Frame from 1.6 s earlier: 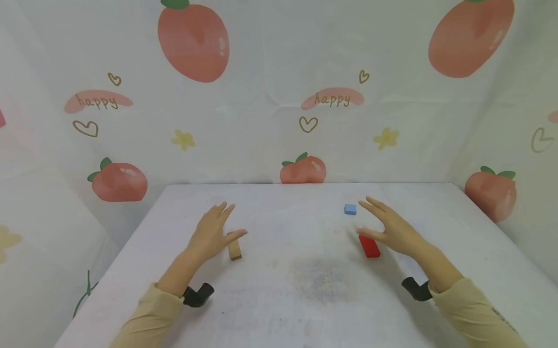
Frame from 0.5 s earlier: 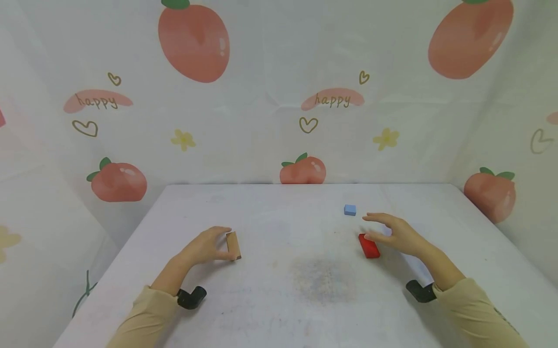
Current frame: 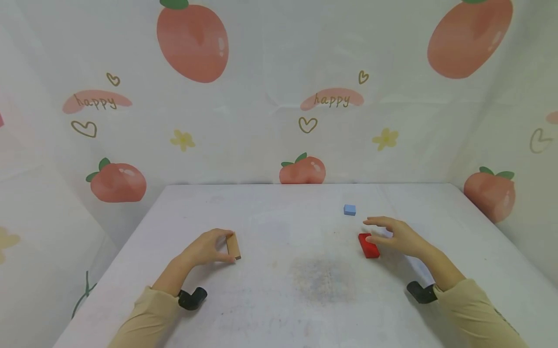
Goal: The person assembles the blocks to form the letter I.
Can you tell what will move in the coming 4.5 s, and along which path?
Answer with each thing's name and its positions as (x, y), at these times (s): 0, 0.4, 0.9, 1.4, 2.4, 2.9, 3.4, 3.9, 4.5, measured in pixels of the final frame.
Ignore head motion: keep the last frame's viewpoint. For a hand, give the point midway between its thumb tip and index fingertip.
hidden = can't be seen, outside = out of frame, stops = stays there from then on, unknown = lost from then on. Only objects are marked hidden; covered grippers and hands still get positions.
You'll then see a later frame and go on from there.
plain wooden rectangular block: (233, 246) (233, 246) (234, 246) (236, 244) (249, 242) (258, 240) (268, 242) (275, 241) (282, 239)
left hand: (230, 249) (230, 248) (231, 248) (233, 246) (247, 242) (256, 242) (266, 244) (274, 242) (282, 242)
right hand: (366, 234) (367, 237) (367, 245) (367, 251) stops

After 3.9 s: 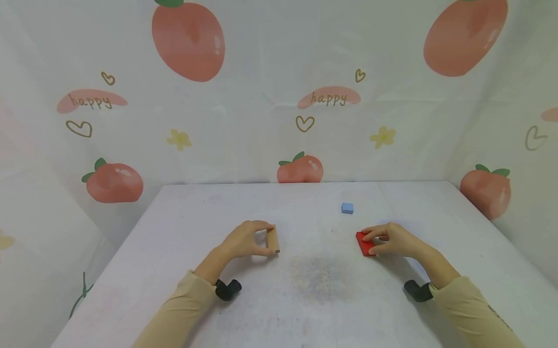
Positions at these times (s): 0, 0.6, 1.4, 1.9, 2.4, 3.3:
plain wooden rectangular block: (273, 240) (280, 238) (289, 238) (293, 237) (297, 237) (308, 236)
left hand: (271, 242) (280, 241) (287, 239) (292, 239) (297, 239) (307, 238)

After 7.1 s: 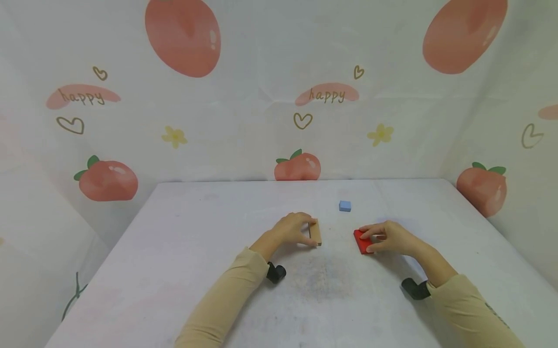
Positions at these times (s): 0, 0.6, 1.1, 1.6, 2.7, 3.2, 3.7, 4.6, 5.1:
red rectangular block: (364, 242) (364, 242) (364, 242) (363, 241) (363, 242) (361, 241) (358, 240) (352, 241) (347, 242)
right hand: (363, 247) (363, 247) (362, 243) (365, 243) (366, 243) (363, 243) (360, 242) (353, 243) (349, 244)

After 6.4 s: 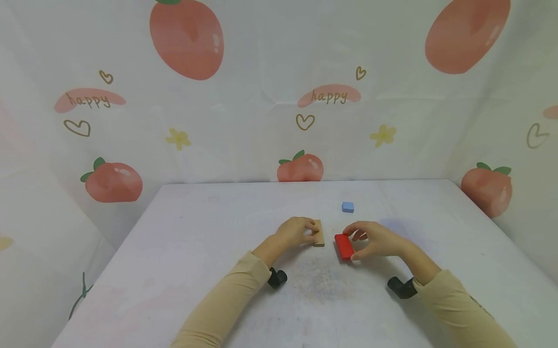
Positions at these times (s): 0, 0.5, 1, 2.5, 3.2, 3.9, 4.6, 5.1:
red rectangular block: (344, 246) (341, 248) (337, 250) (330, 256) (327, 258) (325, 259) stops
right hand: (346, 248) (342, 250) (340, 252) (332, 259) (329, 261) stops

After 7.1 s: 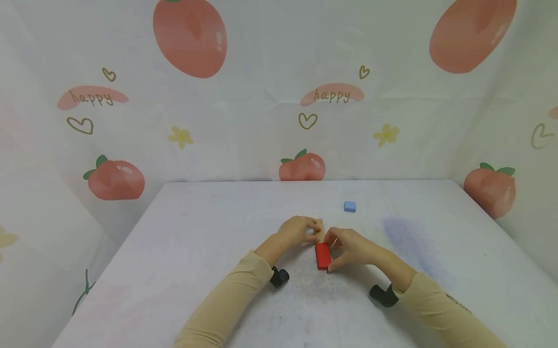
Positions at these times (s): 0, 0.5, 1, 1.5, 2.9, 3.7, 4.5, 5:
right hand: (325, 258) (325, 258) (326, 259) (326, 259) (327, 260) (326, 260) (337, 245) (343, 236)

